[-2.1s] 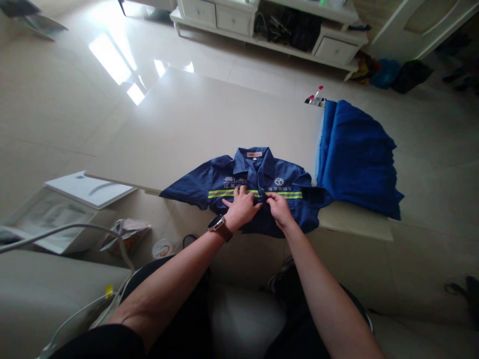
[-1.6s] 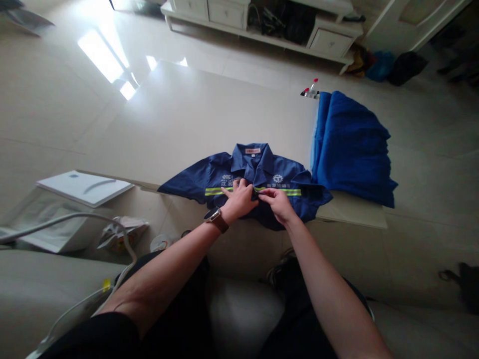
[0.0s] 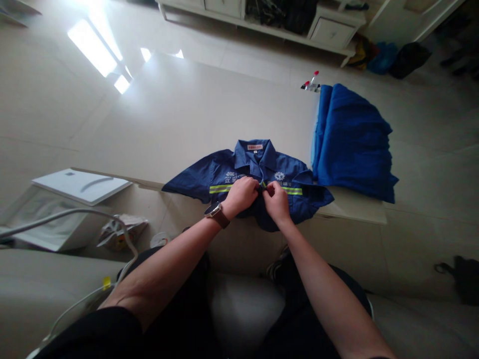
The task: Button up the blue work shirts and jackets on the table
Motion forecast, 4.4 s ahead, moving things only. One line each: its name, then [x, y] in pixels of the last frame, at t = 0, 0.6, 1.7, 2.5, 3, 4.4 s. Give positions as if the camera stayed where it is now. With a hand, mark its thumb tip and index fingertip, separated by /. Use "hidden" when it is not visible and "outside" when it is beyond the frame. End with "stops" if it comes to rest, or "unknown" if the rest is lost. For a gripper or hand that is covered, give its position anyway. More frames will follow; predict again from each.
blue work shirt with yellow reflective stripe: [255, 201] [255, 202] [253, 198] [240, 156] [240, 152] [253, 125]
left hand: [253, 191]/[258, 191] [253, 193]/[255, 195] [246, 192]/[247, 179] [219, 167]/[218, 153] [229, 171]/[226, 157] [228, 171]/[233, 155]
right hand: [265, 191]/[267, 192] [259, 192]/[262, 190] [269, 193]/[270, 186] [267, 178]/[268, 166] [254, 178]/[257, 164] [277, 190]/[277, 177]

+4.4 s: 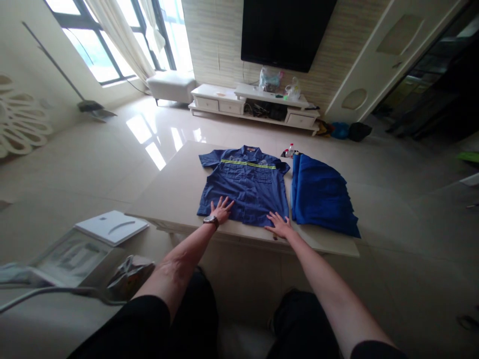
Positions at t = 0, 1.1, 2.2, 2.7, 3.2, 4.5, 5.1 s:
blue work shirt with yellow reflective stripe: [247, 183] [246, 191] stops
left hand: [230, 214]/[234, 203] [237, 231]/[241, 228] [246, 225]/[249, 226] [251, 225]/[253, 227] [250, 224]/[253, 224] [251, 224]/[249, 228] [250, 226]/[249, 229]
right hand: [266, 228]/[267, 217] [250, 236]/[246, 229] [256, 226]/[256, 228] [257, 226]/[255, 228] [258, 221]/[255, 226] [256, 223]/[257, 226] [255, 225]/[256, 227]

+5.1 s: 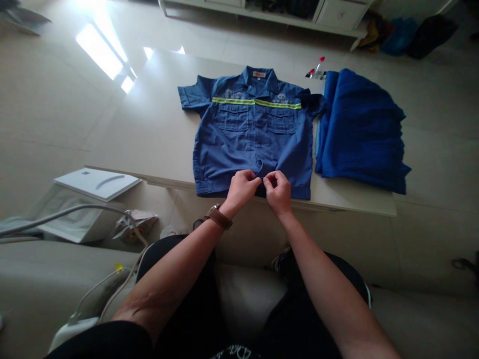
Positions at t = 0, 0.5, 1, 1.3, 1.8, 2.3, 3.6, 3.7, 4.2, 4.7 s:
blue work shirt with yellow reflective stripe: [255, 133] [255, 133] [254, 133] [253, 133] [253, 135] [252, 139] [255, 149] stops
left hand: [258, 180]/[256, 185] [259, 180]/[253, 174] [260, 182]/[254, 174] [260, 183]/[254, 175] [257, 185]/[256, 174] [251, 195]/[253, 191] [255, 189]/[258, 185] [255, 188]/[258, 186] [255, 188]/[259, 187] [256, 184]/[261, 182]

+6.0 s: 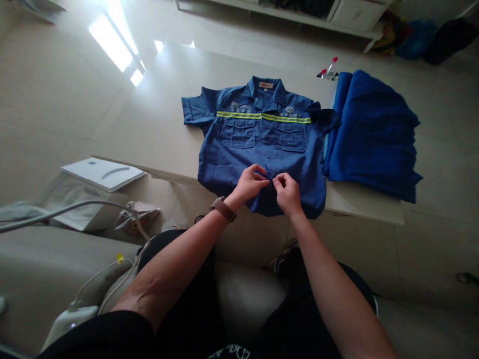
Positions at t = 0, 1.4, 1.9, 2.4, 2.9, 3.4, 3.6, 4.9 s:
blue work shirt with yellow reflective stripe: [262, 149] [261, 149] [260, 160] [259, 161] stops
left hand: [269, 183]/[265, 175] [265, 191]/[262, 176] [263, 204]/[263, 191] [259, 191]/[260, 183] [258, 183]/[259, 178] [258, 185]/[261, 183] [258, 182]/[262, 183] [267, 181]/[265, 180]
right hand: [273, 178]/[275, 183] [270, 180]/[273, 184] [262, 188]/[271, 183] [272, 188]/[272, 179] [268, 185]/[266, 183] [266, 190]/[263, 186] [266, 190]/[264, 185] [271, 182]/[271, 184]

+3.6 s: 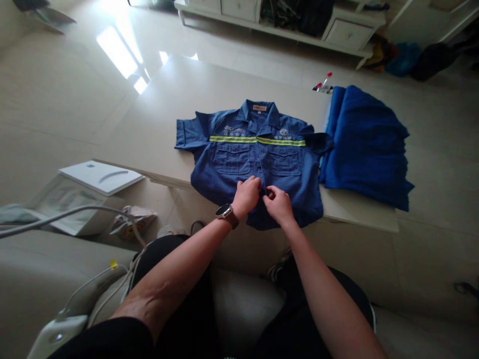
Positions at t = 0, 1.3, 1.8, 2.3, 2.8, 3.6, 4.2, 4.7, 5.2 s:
left hand: [257, 188]/[261, 189] [265, 188]/[264, 186] [265, 187]/[260, 185] [264, 186]/[257, 181] [267, 184]/[259, 181] [267, 189]/[259, 181] [265, 187]/[258, 180] stops
right hand: [265, 196]/[262, 191] [270, 188]/[270, 191] [268, 190]/[267, 192] [267, 188]/[266, 192] [270, 185]/[270, 189] stops

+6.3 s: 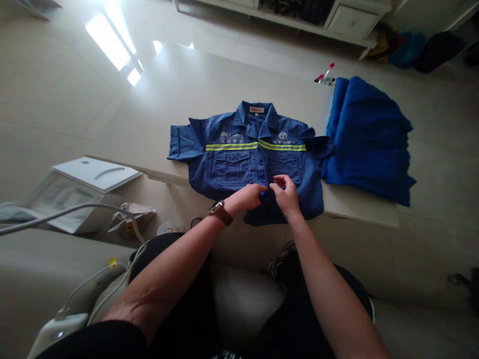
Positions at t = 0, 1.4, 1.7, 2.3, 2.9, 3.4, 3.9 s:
left hand: [257, 202]/[267, 200] [257, 184]/[262, 183] [259, 184]/[265, 185] [266, 185]/[263, 181] [267, 187]/[263, 180] [268, 185]/[261, 180] [264, 183]/[258, 177]
right hand: [269, 183]/[274, 180] [266, 188]/[265, 186] [269, 185]/[266, 185] [270, 184]/[269, 186] stops

